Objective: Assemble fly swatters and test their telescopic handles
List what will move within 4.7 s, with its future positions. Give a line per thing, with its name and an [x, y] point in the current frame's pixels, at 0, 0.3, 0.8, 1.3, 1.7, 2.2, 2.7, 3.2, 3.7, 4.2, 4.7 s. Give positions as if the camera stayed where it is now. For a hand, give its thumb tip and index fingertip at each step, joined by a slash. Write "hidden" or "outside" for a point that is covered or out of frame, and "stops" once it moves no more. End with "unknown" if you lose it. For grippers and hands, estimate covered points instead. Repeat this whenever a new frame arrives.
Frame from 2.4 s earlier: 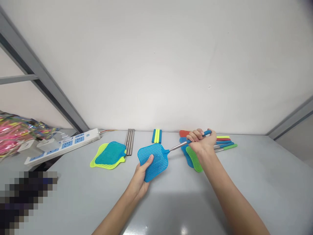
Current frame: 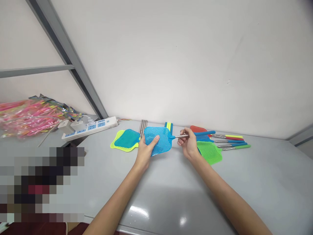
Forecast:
blue telescopic fly swatter: [178, 136] [175, 137] [177, 139] [179, 136] [181, 136] [182, 147] [185, 155] [181, 159] stops
left hand: [158, 137]/[156, 133] [156, 137]/[149, 131] [138, 139]/[137, 139] [103, 151]/[82, 150] [104, 153]/[85, 151] [172, 154]/[169, 139] [173, 158]/[180, 156] [174, 161]/[173, 163] [175, 162]/[172, 163] [173, 159]/[174, 165] [174, 158]/[174, 164]
right hand: [186, 129]/[183, 134] [181, 131]/[176, 135] [181, 133]/[179, 137] [185, 132]/[183, 135] [186, 132]/[184, 135] [185, 142]/[182, 145] [179, 151]/[184, 156] [176, 155]/[182, 160] [176, 155]/[179, 163] [176, 158]/[181, 166] [177, 158]/[181, 165]

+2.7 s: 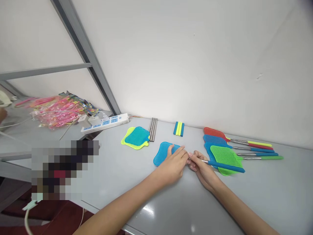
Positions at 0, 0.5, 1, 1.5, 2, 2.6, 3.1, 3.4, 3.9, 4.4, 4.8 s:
blue telescopic fly swatter: [197, 160] [192, 163] [191, 165] [192, 165] [190, 164] [191, 164] [191, 164] [192, 165] [192, 163] [191, 159] [191, 159]
left hand: [183, 162]/[191, 161] [184, 165]/[183, 167] [185, 166]/[182, 167] [184, 163]/[184, 170] [185, 163]/[184, 169] [185, 163]/[184, 169] [184, 162]/[184, 170] [185, 163]/[182, 171] [182, 161]/[179, 166] [183, 160]/[184, 154] [169, 142]/[166, 130]
right hand: [191, 155]/[196, 161] [187, 159]/[194, 165] [187, 158]/[189, 168] [187, 162]/[192, 172] [188, 162]/[192, 170] [187, 162]/[193, 171] [187, 161]/[193, 171] [186, 162]/[194, 171] [189, 159]/[196, 168] [192, 155]/[195, 166] [192, 155]/[193, 166]

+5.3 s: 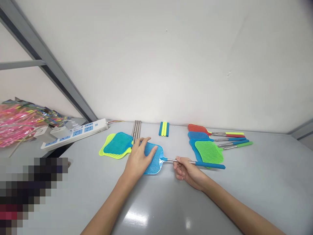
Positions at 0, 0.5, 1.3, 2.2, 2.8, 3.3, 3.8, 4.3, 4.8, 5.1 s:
blue telescopic fly swatter: [177, 161] [177, 160] [175, 162] [176, 162] [176, 161] [175, 161] [174, 159] [173, 157] [172, 155] [165, 161]
left hand: [155, 147]/[152, 138] [168, 157]/[171, 150] [169, 162]/[174, 164] [166, 160]/[170, 166] [163, 159]/[167, 164] [161, 157]/[166, 161] [161, 156]/[165, 161] [169, 161]/[177, 156] [178, 163]/[180, 173] [173, 158]/[172, 170]
right hand: [178, 157]/[176, 169] [179, 155]/[176, 168] [179, 156]/[178, 171] [176, 160]/[181, 170] [176, 159]/[182, 169] [177, 157]/[184, 167] [178, 156]/[185, 165] [179, 155]/[184, 166] [180, 153]/[182, 165] [177, 158]/[181, 172]

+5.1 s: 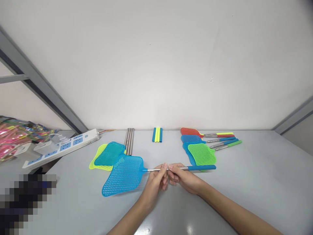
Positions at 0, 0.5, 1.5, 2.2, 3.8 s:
left hand: [166, 165]/[166, 178] [166, 167]/[167, 184] [165, 167]/[159, 181] [162, 165]/[153, 177] [153, 159]/[144, 171]
right hand: [170, 165]/[175, 179] [169, 169]/[174, 183] [169, 169]/[177, 181] [171, 167]/[180, 176] [176, 162]/[183, 172]

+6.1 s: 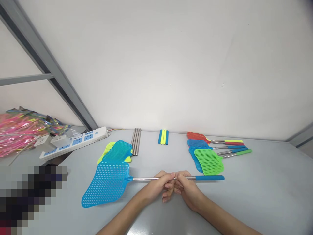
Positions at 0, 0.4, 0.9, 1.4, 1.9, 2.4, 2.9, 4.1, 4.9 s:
blue telescopic fly swatter: [154, 178] [151, 177] [151, 175] [149, 173] [149, 169] [149, 170] [144, 174] [156, 170] [150, 173]
left hand: [175, 173]/[166, 188] [173, 172]/[165, 185] [171, 172]/[163, 183] [170, 171]/[161, 182] [163, 166]/[154, 176] [167, 166]/[160, 180] [172, 169]/[167, 186] [181, 169]/[173, 180] [179, 171]/[170, 183]

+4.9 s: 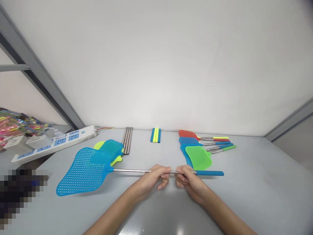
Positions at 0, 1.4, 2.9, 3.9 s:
blue telescopic fly swatter: [141, 171] [140, 164] [139, 161] [123, 172]
left hand: [171, 168]/[162, 180] [161, 161]/[151, 171] [153, 159]/[142, 168] [169, 171]/[169, 195]
right hand: [177, 169]/[186, 180] [183, 163]/[193, 172] [183, 162]/[192, 170] [174, 172]/[177, 188]

